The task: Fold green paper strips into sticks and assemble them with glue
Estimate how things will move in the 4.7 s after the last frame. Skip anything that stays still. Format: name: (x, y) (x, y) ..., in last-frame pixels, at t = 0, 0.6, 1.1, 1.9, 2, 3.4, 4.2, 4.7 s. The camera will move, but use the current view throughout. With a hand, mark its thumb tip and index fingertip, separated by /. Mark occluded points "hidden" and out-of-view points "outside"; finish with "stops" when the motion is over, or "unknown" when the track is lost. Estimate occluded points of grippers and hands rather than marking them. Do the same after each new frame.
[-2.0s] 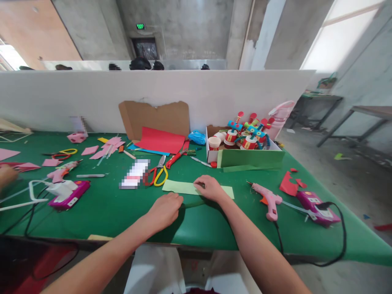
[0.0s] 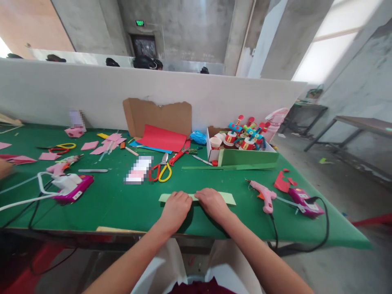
left hand: (187, 201)/(188, 206) (167, 203)/(169, 208) (168, 196)/(165, 203) (167, 198)/(163, 204) (167, 198)/(163, 204) (167, 197)/(164, 204) (167, 197)/(165, 203) (163, 199)/(181, 191)
right hand: (197, 200)/(192, 197) (223, 206)/(219, 210) (222, 201)/(224, 206) (224, 201)/(224, 205) (224, 202)/(224, 205) (224, 201)/(225, 205) (224, 201)/(225, 204) (227, 204)/(227, 201)

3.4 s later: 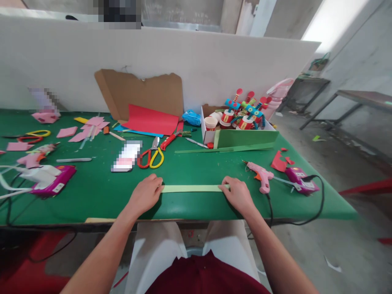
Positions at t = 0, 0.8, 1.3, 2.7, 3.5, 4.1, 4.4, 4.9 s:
left hand: (161, 184)/(159, 191) (161, 184)/(160, 189) (156, 187)/(176, 177) (158, 188)/(181, 185) (157, 188)/(180, 186) (209, 208)/(202, 186) (192, 209)/(183, 184) (161, 200)/(152, 182)
right hand: (221, 185)/(222, 188) (221, 185)/(222, 188) (224, 187)/(224, 185) (194, 209)/(189, 189) (206, 214)/(202, 189) (208, 212)/(201, 191) unknown

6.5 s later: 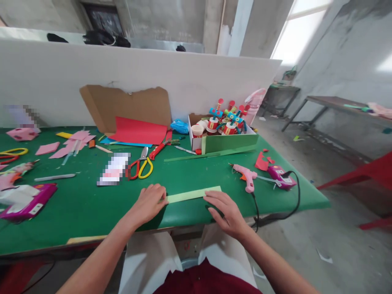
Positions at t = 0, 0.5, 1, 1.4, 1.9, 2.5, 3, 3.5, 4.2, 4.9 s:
light green paper strip: (186, 195) (179, 191) (186, 159) (191, 135) (187, 139) (183, 142) (180, 126) (189, 185) (173, 188) (164, 190)
left hand: (166, 199)/(164, 200) (155, 208)/(157, 206) unknown
right hand: (208, 210)/(200, 199) (192, 215)/(185, 216) (174, 167)/(170, 170) (180, 147)/(180, 152) (180, 150)/(181, 155) (178, 153)/(181, 159) (183, 146)/(178, 154) (174, 156)/(177, 159) (177, 154)/(179, 159) (177, 157)/(177, 162)

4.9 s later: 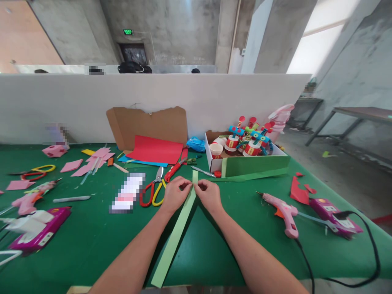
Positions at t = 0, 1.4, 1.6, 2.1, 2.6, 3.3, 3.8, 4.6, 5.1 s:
light green paper strip: (179, 226) (179, 228) (180, 227) (184, 229) (185, 229) (182, 229) (185, 229) stops

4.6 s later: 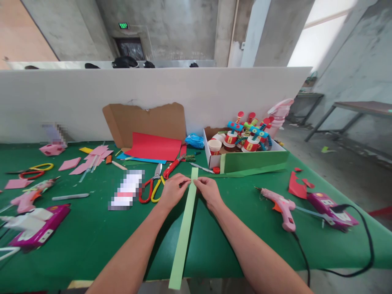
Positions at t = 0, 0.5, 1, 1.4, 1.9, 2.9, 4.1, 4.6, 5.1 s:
light green paper strip: (186, 224) (187, 225) (190, 224) (194, 228) (192, 230) (204, 231) (181, 222) (174, 218) (173, 221)
left hand: (189, 180)/(192, 183) (189, 181)/(192, 184) (188, 179)/(190, 181) (190, 177)/(185, 183) (191, 178)/(182, 186) (191, 179)/(183, 186) (191, 177)/(189, 179) (192, 180)/(190, 181) (191, 182)/(191, 184)
right hand: (193, 180)/(194, 185) (193, 180)/(193, 185) (192, 179)/(193, 183) (186, 183)/(188, 188) (182, 187)/(183, 192) (183, 188)/(182, 190) (190, 180)/(194, 181) stops

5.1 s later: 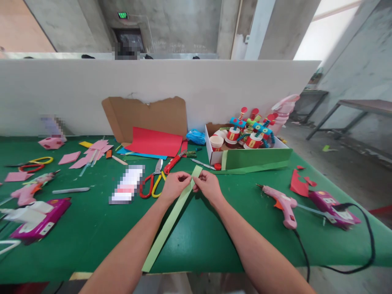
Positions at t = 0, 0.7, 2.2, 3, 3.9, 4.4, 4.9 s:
light green paper strip: (174, 216) (173, 216) (173, 216) (174, 216) (174, 216) (177, 212) (208, 164)
left hand: (192, 178)/(192, 180) (190, 179)/(191, 181) (190, 178)/(191, 180) (190, 179)/(191, 180) (190, 178)/(191, 179) (193, 180)/(191, 183) (183, 171)/(185, 170)
right hand: (191, 177)/(195, 179) (191, 177)/(196, 180) (195, 177)/(196, 179) (195, 177)/(196, 179) (195, 177)/(196, 179) (194, 176)/(196, 178) (211, 162)/(212, 164)

